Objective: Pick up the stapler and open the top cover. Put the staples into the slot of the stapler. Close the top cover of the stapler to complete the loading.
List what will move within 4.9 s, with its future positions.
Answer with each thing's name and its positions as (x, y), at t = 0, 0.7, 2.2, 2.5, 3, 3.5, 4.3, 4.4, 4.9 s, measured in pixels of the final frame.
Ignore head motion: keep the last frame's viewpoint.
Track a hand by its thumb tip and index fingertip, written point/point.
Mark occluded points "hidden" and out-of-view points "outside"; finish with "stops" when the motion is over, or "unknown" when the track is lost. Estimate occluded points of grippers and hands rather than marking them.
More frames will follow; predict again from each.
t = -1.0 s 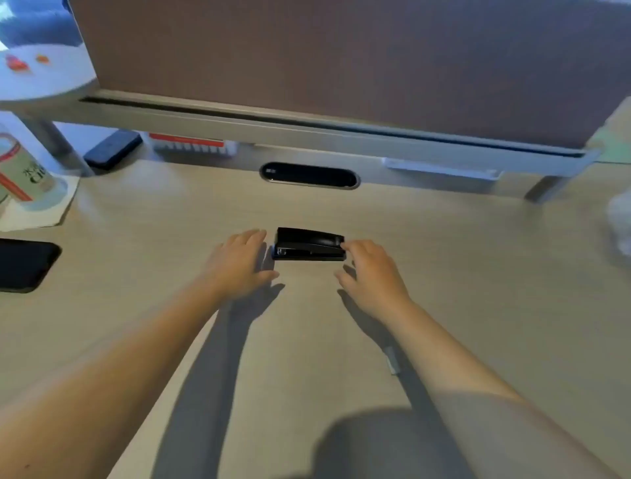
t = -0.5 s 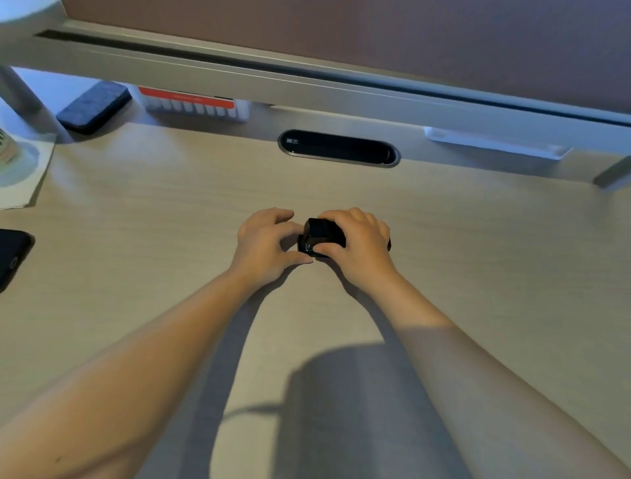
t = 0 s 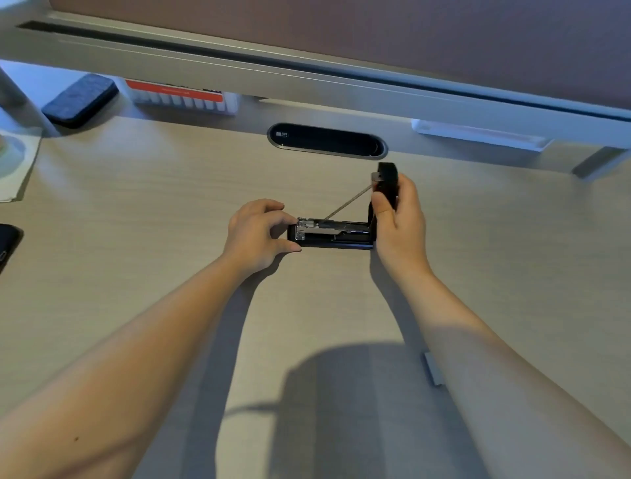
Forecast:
black stapler: (340, 232) (368, 251) (353, 419) (347, 417) (347, 418) (342, 417) (360, 399) (361, 404) (357, 411)
silver strip of staples: (432, 368) (432, 368) (345, 397) (340, 401) (339, 398) (337, 399) (316, 390) stops
left hand: (299, 242)/(296, 217) (308, 265)/(303, 240) (312, 424)/(313, 385) (312, 421)/(313, 382) (312, 423)/(314, 382) (311, 422)/(314, 382) (295, 402)/(299, 364) stops
right hand: (374, 190)/(378, 170) (426, 255)/(432, 253) (354, 410)/(350, 389) (350, 416)/(343, 395) (348, 418)/(340, 393) (343, 428)/(347, 405) (420, 398)/(488, 365) (428, 396)/(507, 371) (399, 403)/(416, 362)

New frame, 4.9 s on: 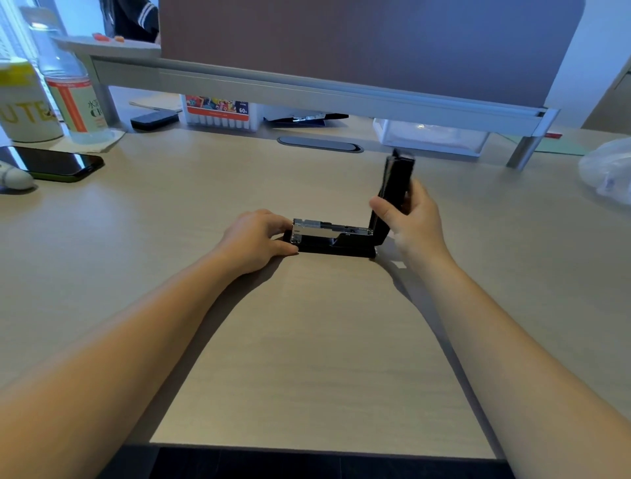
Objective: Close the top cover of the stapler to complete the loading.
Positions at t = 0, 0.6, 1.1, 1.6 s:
black stapler: (345, 237) (327, 227) (331, 230) (332, 231)
left hand: (298, 242)/(300, 222) (305, 239)/(302, 224) (306, 206)/(306, 220) (303, 246)/(295, 225)
right hand: (370, 193)/(380, 175) (328, 234)/(338, 198) (340, 241)/(350, 219) (356, 249)/(362, 221)

